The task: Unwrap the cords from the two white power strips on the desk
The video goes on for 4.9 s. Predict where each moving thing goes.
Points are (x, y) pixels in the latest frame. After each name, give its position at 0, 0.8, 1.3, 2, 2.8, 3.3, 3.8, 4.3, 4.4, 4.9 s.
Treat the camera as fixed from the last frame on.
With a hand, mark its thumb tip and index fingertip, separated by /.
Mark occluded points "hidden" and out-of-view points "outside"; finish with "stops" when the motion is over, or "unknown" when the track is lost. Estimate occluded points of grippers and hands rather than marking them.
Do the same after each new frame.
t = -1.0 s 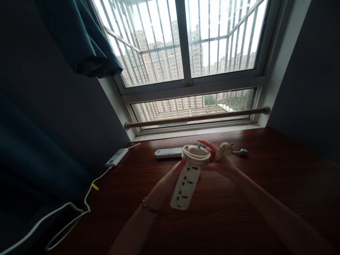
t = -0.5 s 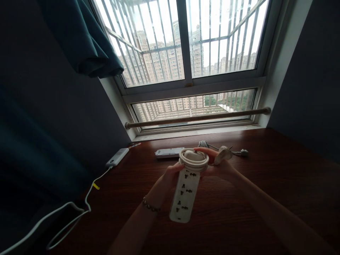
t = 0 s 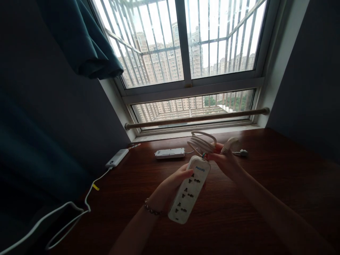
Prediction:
white power strip with coiled cord: (190, 188) (199, 177) (188, 182) (156, 194) (176, 193) (163, 202) (188, 169) (191, 175) stops
left hand: (194, 171)/(202, 169) (182, 156)/(167, 126) (177, 154)/(170, 150) (132, 136)/(149, 144) (123, 137)/(137, 143) (136, 137)/(145, 148) (168, 133)/(171, 139) (176, 137)/(175, 139) (183, 141)/(178, 137) (183, 147)/(177, 134)
right hand: (207, 155)/(206, 151) (184, 151)/(194, 150) (182, 149)/(189, 147) (211, 119)/(204, 127) (183, 165)/(192, 178) (193, 131)/(192, 132) (208, 128)/(202, 139) (182, 152)/(194, 159) (183, 148)/(192, 154) (185, 137)/(203, 131)

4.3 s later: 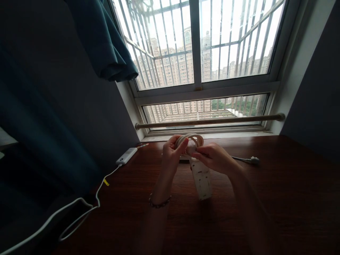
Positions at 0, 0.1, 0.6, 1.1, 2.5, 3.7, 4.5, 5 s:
white power strip with coiled cord: (201, 178) (203, 176) (203, 178) (202, 185) (198, 159) (184, 180) (182, 171) (182, 173)
left hand: (188, 139)/(187, 141) (195, 143)/(190, 139) (195, 150)/(189, 136) (190, 149)/(191, 138) (197, 173)/(202, 152) (191, 179)/(195, 180) (187, 178)/(190, 164) (186, 179)/(190, 164)
right hand: (193, 155)/(205, 162) (193, 151)/(202, 158) (197, 140)/(216, 135) (197, 155)/(195, 128) (248, 127)/(257, 121) (249, 171)/(241, 169) (236, 177)/(229, 174) (233, 183)/(224, 178)

